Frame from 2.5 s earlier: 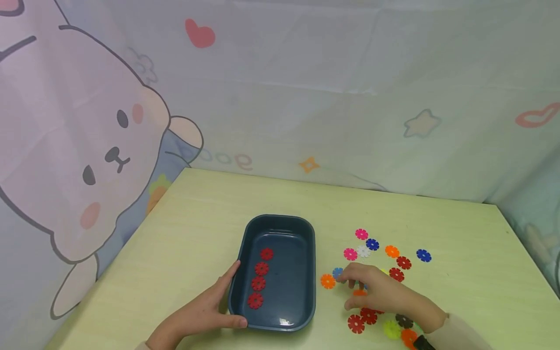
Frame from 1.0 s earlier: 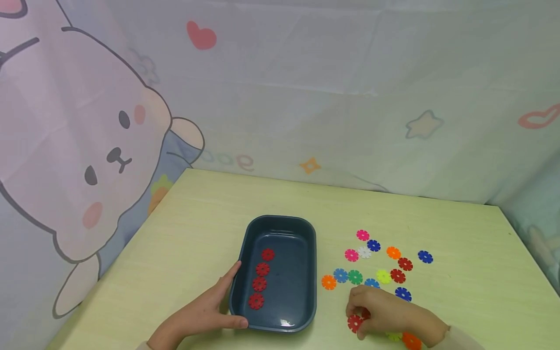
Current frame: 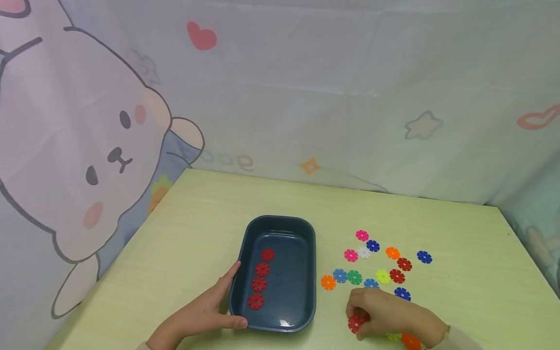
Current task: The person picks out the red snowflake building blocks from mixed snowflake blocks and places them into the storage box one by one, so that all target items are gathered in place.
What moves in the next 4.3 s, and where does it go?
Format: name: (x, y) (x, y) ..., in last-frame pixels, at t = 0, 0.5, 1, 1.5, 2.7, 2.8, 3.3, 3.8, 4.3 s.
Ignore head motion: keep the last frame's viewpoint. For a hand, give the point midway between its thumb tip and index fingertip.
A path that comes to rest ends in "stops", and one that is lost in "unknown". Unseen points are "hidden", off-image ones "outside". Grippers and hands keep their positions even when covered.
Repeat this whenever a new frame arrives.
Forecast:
red snowflake block: (356, 325) (356, 325) (355, 320) (355, 320) (332, 286) (328, 284) (306, 278) (288, 282) (278, 289)
right hand: (345, 319) (344, 320) (341, 317) (343, 319) (324, 285) (320, 283) (300, 277) (283, 280) (275, 284)

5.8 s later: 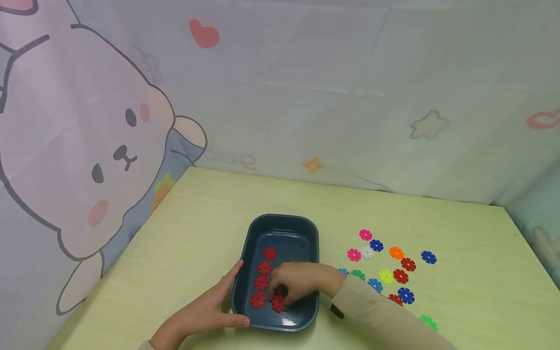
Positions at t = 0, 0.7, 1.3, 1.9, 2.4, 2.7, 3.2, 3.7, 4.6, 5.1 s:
right hand: (276, 296) (274, 291) (299, 278) (334, 287) (353, 300) (357, 312) (367, 319) stops

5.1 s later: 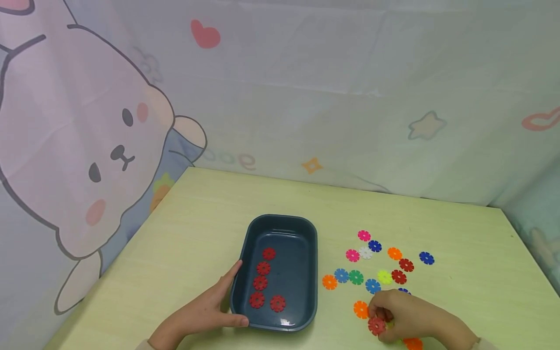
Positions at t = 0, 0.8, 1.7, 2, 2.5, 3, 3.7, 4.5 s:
red snowflake block: (377, 326) (369, 309) (326, 271) (310, 263) (287, 267) (278, 276) (279, 281) (279, 282)
right hand: (366, 320) (358, 305) (320, 268) (306, 261) (284, 264) (276, 270) (278, 275) (277, 276)

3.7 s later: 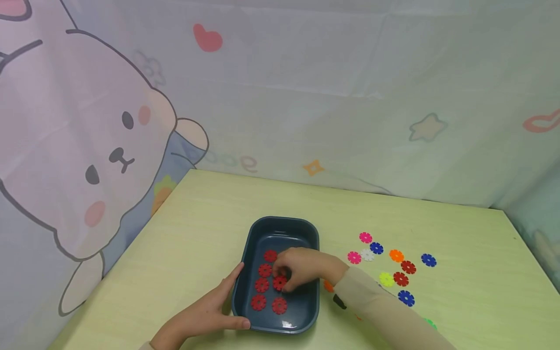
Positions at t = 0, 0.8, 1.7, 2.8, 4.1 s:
right hand: (279, 277) (278, 279) (291, 264) (357, 286) (370, 307)

